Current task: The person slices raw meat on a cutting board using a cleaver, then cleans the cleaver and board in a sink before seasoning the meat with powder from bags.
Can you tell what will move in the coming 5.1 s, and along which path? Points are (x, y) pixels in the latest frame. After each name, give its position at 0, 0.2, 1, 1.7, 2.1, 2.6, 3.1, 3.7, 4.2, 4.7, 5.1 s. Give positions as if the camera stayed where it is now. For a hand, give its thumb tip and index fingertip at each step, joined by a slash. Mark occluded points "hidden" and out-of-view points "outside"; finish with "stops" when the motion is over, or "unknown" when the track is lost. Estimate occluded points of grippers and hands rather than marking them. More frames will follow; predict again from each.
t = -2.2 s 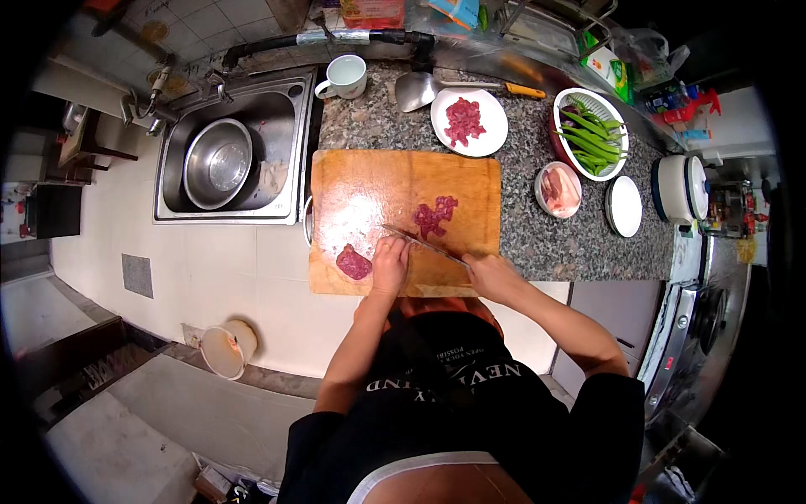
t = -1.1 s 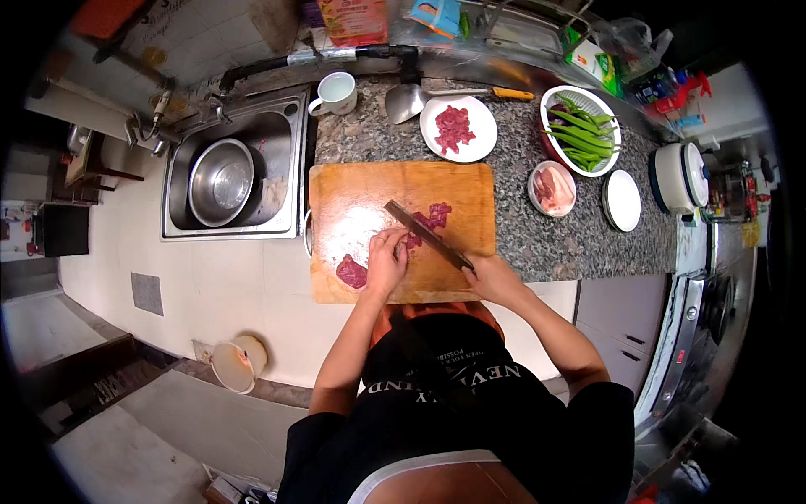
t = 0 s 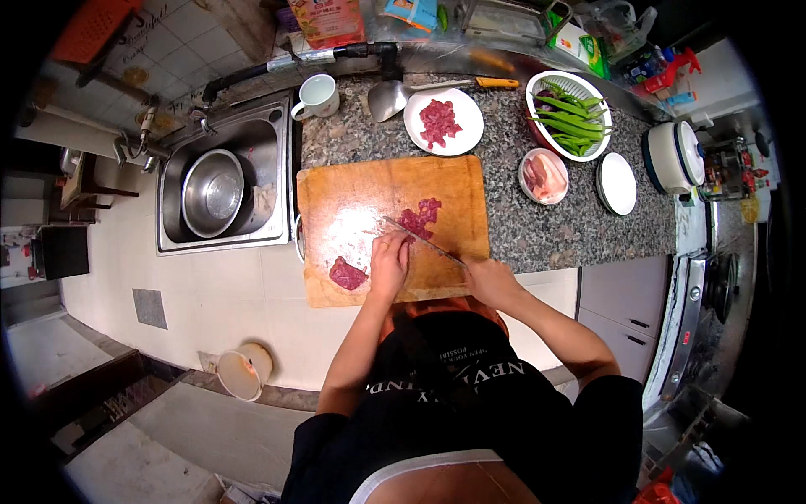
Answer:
steel cleaver: (422, 239) (425, 241) (415, 255) (410, 250) (398, 235) (372, 215) (387, 237) (392, 251) (396, 251) (431, 201) (478, 223)
left hand: (406, 245)/(405, 241) (404, 251)/(400, 250) (401, 260)/(400, 253) (401, 256)/(401, 250) (402, 252)/(401, 249) (404, 249)/(403, 247) (401, 252)/(401, 250) (374, 266)/(373, 263) (356, 242)/(364, 236) (394, 213)/(436, 220) (400, 229)/(398, 218)
right hand: (474, 274)/(469, 265) (471, 273)/(468, 266) (470, 282)/(463, 269) (461, 272)/(453, 262) (452, 256)/(445, 250) (417, 239)/(410, 230) (428, 255)/(424, 248) (436, 269)/(430, 261) (454, 271)/(449, 261) (451, 256)/(448, 248) (482, 263)/(480, 261)

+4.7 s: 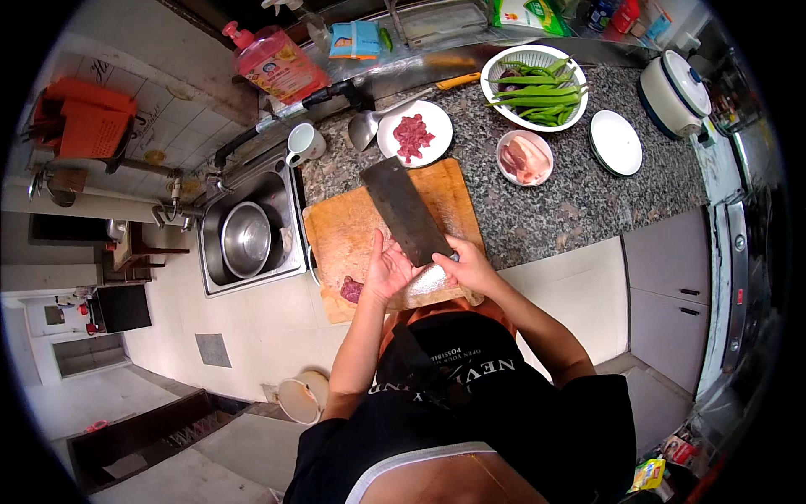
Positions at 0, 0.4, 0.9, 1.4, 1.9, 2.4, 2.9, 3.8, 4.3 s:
steel cleaver: (405, 212) (467, 222) (448, 245) (420, 251) (439, 152) (446, 145) (455, 119) (469, 250) (457, 251)
pile of raw meat slices: (411, 229) (411, 229) (413, 233) (396, 235) (411, 131) (414, 134) (414, 135) (429, 139) (420, 139)
left hand: (378, 229)/(418, 228) (397, 243)/(396, 233) (413, 252)/(394, 215) (407, 247)/(391, 219) (408, 143)/(409, 119) (406, 124)/(409, 115) (402, 136)/(404, 132) (415, 131)/(421, 116) (349, 231)/(350, 230)
right hand: (434, 258)/(433, 251) (478, 261)/(477, 259) (462, 282)/(461, 281) (433, 284)/(434, 284) (452, 188)/(450, 188) (458, 179)/(454, 179) (461, 154)/(460, 157) (478, 291)/(478, 291) (470, 289)/(471, 290)

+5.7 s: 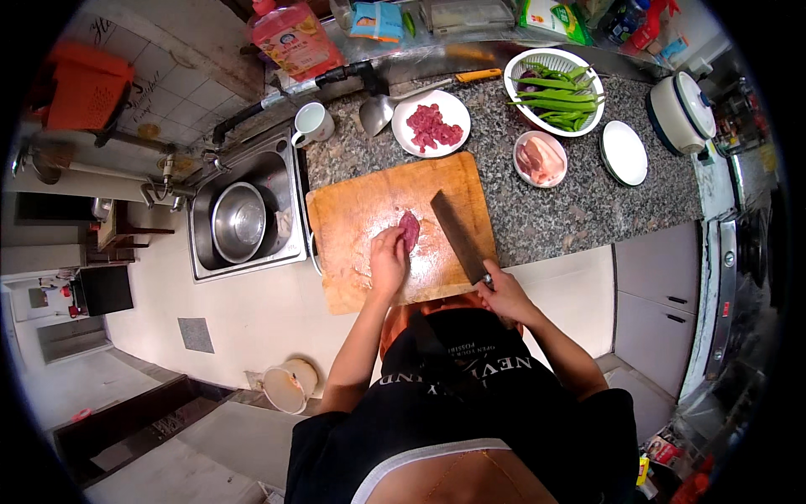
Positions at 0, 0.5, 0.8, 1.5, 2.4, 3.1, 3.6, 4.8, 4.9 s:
steel cleaver: (460, 239) (422, 229) (419, 229) (423, 230) (394, 214) (418, 229) (385, 213) (413, 236) (390, 229)
chunk of raw red meat: (408, 231) (407, 241) (407, 242) (408, 242) (416, 238) (416, 242) (417, 243) (414, 252) (415, 249)
left hand: (402, 241)/(401, 232) (412, 231)/(411, 219) (413, 232)/(412, 219) (414, 233)/(414, 222) (414, 232)/(415, 225) (415, 236)/(414, 232) (415, 238)/(415, 231) (418, 248)/(418, 238) (419, 246)/(418, 239)
right hand: (479, 283)/(481, 270) (458, 258)/(463, 242) (462, 255)/(459, 238) (468, 255)/(462, 238) (441, 240)/(438, 228) (463, 255)/(458, 242) (434, 237)/(431, 230) (454, 262)/(450, 249) (440, 250)/(435, 237)

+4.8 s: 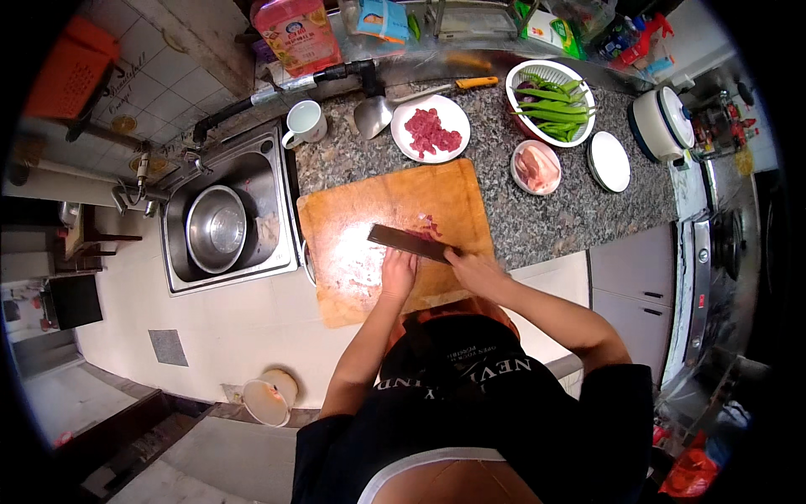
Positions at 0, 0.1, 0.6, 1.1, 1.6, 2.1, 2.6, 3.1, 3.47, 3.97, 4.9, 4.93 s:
steel cleaver: (412, 243) (388, 236) (395, 242) (392, 239) (405, 245) (408, 247) (410, 248) (411, 252) (402, 244) (410, 257) stops
right hand: (454, 269)/(449, 255) (439, 257)/(434, 244) (446, 260)/(440, 250) (441, 259)/(439, 252) (448, 265)/(444, 257) (450, 268)/(445, 258) (453, 272)/(447, 261) (453, 274)/(449, 265) (451, 266)/(448, 256) (457, 278)/(451, 266) stops

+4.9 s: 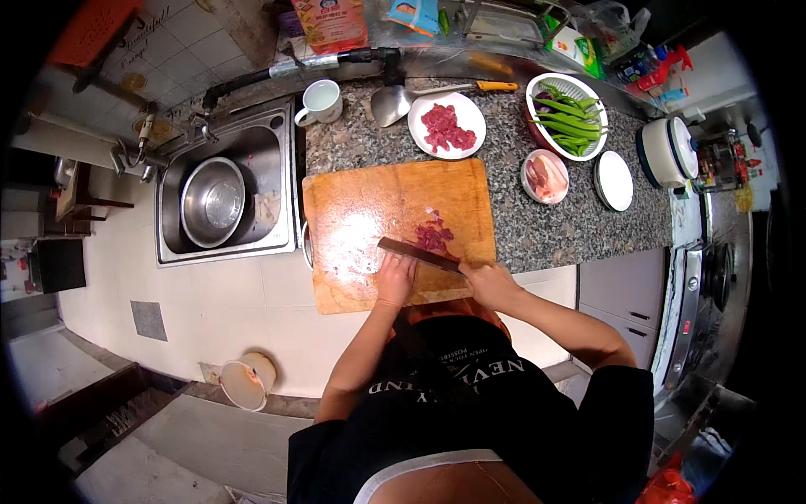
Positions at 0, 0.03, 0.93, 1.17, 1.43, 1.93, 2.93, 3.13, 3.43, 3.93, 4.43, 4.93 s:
steel cleaver: (421, 255) (416, 254) (404, 229) (426, 258) (399, 251) (389, 249) (408, 253) (368, 229) (417, 256) (394, 231) (377, 238) (374, 239)
right hand: (463, 276)/(455, 267) (461, 276)/(454, 268) (453, 252)/(450, 243) (476, 285)/(473, 274) (445, 276)/(442, 264) (440, 269)/(435, 261) (455, 278)/(450, 268) (417, 250)/(417, 246) (470, 281)/(467, 274) (438, 253)/(438, 247) (428, 259)/(425, 253) (425, 259)/(421, 252)

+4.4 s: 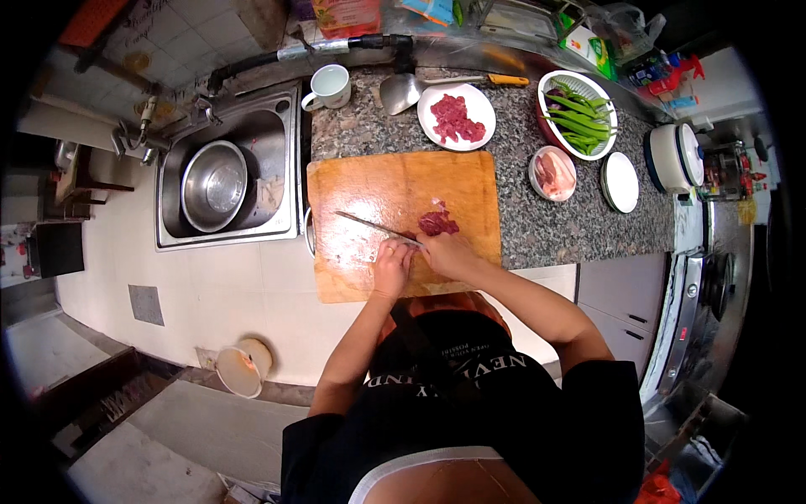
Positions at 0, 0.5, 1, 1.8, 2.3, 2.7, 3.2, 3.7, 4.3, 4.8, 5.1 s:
steel cleaver: (380, 228) (377, 230) (405, 235) (425, 238) (387, 210) (427, 241) (419, 229) (406, 225) (422, 236) (407, 207) (409, 251)
chunk of raw red meat: (413, 247) (411, 243) (417, 249) (418, 244) (418, 241) (419, 246) (418, 240) (416, 243) (416, 246) (435, 234) (435, 234)
left hand: (412, 252)/(411, 250) (411, 250)/(409, 250) (412, 251)/(412, 249) (413, 244)/(413, 240) (415, 242)/(413, 241) (414, 244)/(411, 241) (410, 242)/(410, 238) (412, 244)/(412, 242) (409, 245)/(408, 243) (408, 250)/(407, 246) (387, 255)/(386, 247)
right hand: (431, 251)/(429, 245) (428, 252)/(424, 244) (443, 258)/(440, 250) (468, 266)/(468, 259) (428, 239)/(429, 232) (464, 268)/(467, 265) (459, 256)/(460, 252) (440, 251)/(441, 247) (460, 260)/(462, 257) (443, 235)/(445, 228) (461, 279)/(460, 263)

